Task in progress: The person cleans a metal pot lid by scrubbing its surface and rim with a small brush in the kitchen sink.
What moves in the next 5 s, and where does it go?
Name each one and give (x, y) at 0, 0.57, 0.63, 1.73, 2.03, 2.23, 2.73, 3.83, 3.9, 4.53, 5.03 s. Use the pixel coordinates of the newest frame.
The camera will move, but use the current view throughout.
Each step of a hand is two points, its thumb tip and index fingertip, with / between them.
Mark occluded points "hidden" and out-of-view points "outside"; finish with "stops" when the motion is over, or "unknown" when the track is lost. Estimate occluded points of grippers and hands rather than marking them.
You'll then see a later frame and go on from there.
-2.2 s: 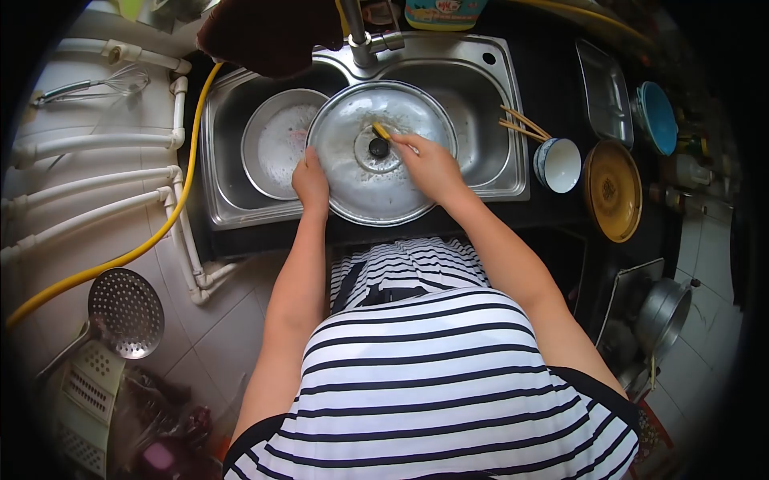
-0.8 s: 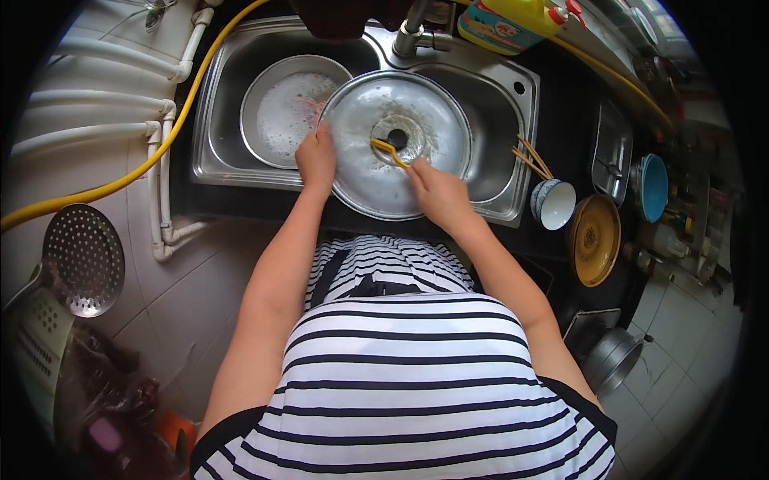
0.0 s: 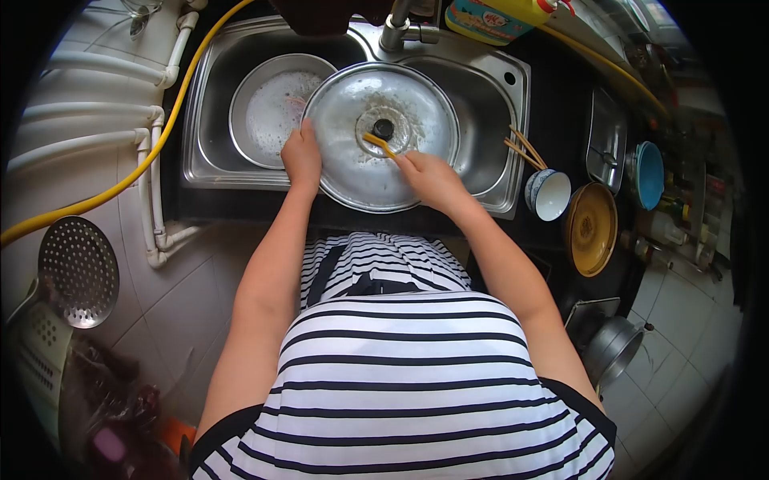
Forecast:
small yellow scrub brush: (386, 148) (378, 142) (391, 152) (410, 193) (414, 204) (381, 196) (397, 201) (385, 211) (380, 210) (445, 187) (406, 174)

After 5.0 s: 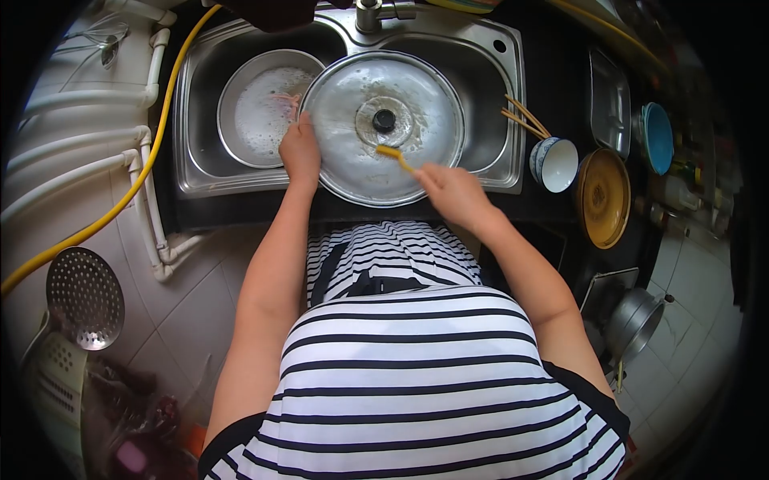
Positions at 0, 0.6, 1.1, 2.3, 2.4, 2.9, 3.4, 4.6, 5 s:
small yellow scrub brush: (399, 157) (363, 146) (359, 135) (379, 154) (359, 139) (361, 142) (386, 159) (398, 167) (426, 139)
right hand: (418, 175)/(423, 182) (381, 156)/(392, 177) (377, 145)/(386, 172) (396, 163)/(408, 185) (374, 149)/(384, 173) (376, 154)/(389, 176) (405, 167)/(415, 187) (418, 178)/(429, 193) (440, 155)/(447, 175)

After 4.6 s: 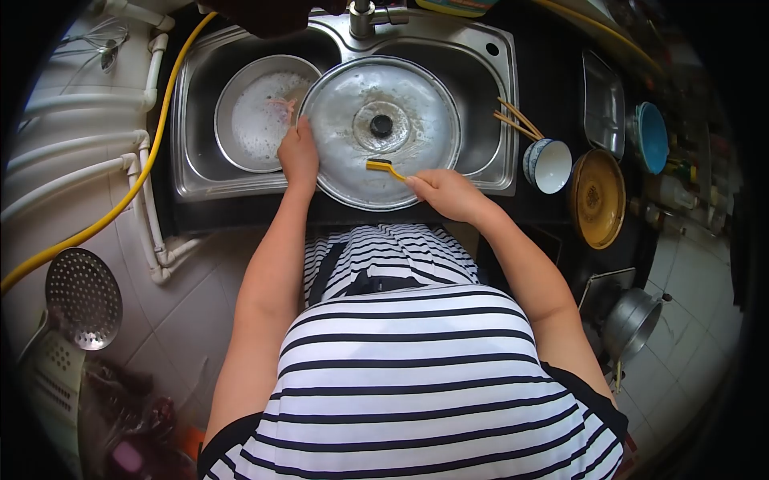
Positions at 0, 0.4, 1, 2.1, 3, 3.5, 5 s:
round metal pot lid with black knob: (379, 132) (381, 134) (365, 120) (374, 126) (376, 125) stops
small yellow scrub brush: (390, 170) (418, 143) (410, 139) (384, 165) (374, 162) (361, 144) (356, 139)
left hand: (304, 116)/(306, 133) (306, 117)/(308, 134) (291, 130)/(295, 141) (302, 107)/(317, 112) (302, 115)/(321, 124) (302, 113)/(321, 125) (302, 114)/(316, 121)
right hand: (410, 181)/(422, 195) (433, 158)/(440, 178) (429, 152)/(433, 171) (397, 180)/(404, 191) (385, 181)/(379, 199) (370, 158)/(366, 177) (368, 154)/(363, 174)

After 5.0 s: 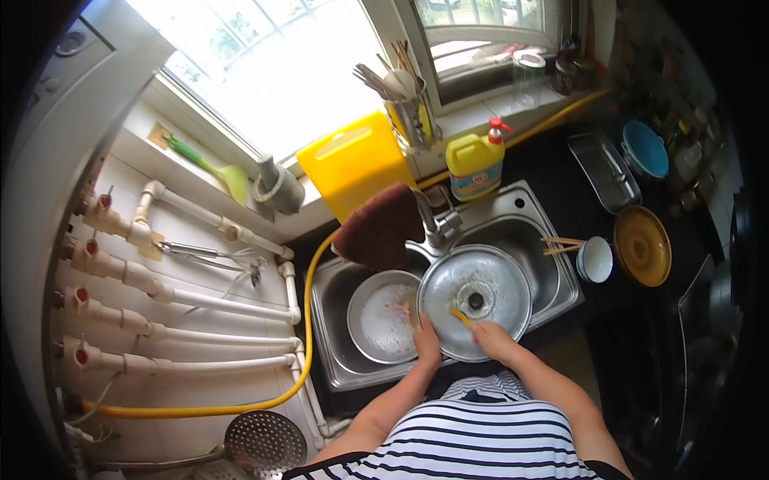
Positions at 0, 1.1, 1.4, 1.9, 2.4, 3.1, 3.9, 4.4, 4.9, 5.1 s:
small yellow scrub brush: (464, 319) (487, 338) (473, 319) (481, 327) (484, 338) (459, 310) (467, 320) (467, 300) (471, 310) (490, 325)
right hand: (475, 327)/(476, 341) (495, 342)/(496, 356) (482, 325)/(484, 338) (490, 337)/(491, 349) (493, 342)/(494, 358) (469, 318)/(470, 334) (469, 320)/(472, 335) (473, 313)/(473, 326) (480, 319)/(482, 334) (498, 332)/(500, 348)

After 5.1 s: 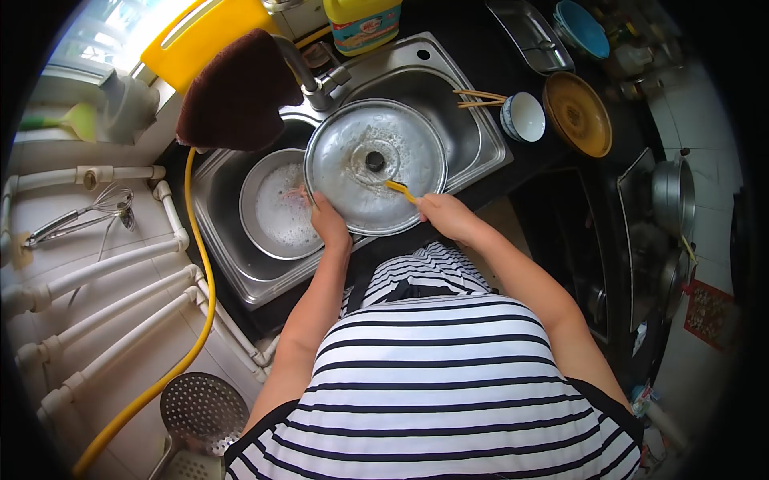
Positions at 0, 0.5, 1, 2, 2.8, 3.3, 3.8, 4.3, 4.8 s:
small yellow scrub brush: (405, 192) (387, 160) (372, 163) (410, 189) (410, 161) (420, 141) (424, 190) (413, 230) (403, 228)
right hand: (417, 200)/(422, 218) (400, 161)/(392, 162) (382, 169)/(376, 164) (417, 196)/(423, 201) (422, 170)/(428, 182) (428, 153)/(423, 144) (436, 195)/(446, 198) (436, 233)/(421, 225) (421, 235)/(418, 232)

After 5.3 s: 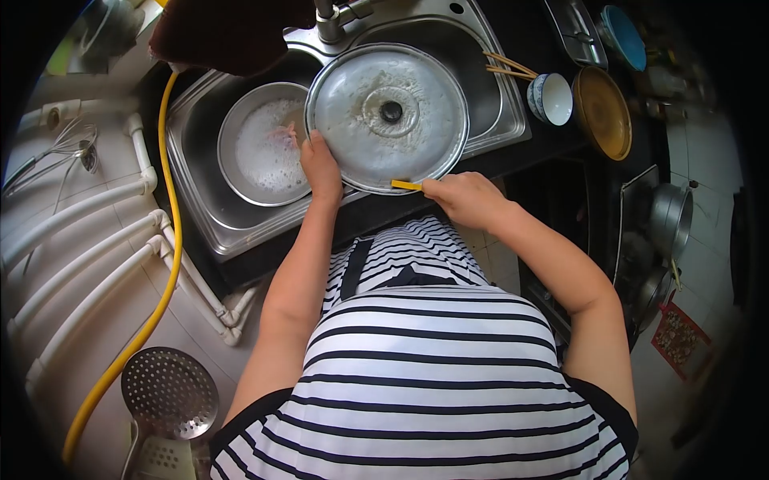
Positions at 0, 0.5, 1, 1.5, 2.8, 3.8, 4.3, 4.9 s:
small yellow scrub brush: (413, 186) (379, 189) (386, 184) (382, 186) (362, 183) (396, 195) stops
left hand: (311, 131)/(327, 139) (316, 132)/(331, 139) (317, 131)/(331, 136) (320, 130)/(335, 135) (316, 135)/(330, 141) (322, 116)/(332, 121) stops
right hand: (435, 196)/(433, 193) (397, 191)/(401, 187) (404, 184)/(409, 182) (400, 189)/(404, 185) (379, 185)/(384, 183) (411, 200)/(416, 196) (419, 202)/(421, 196) (417, 203)/(418, 198)

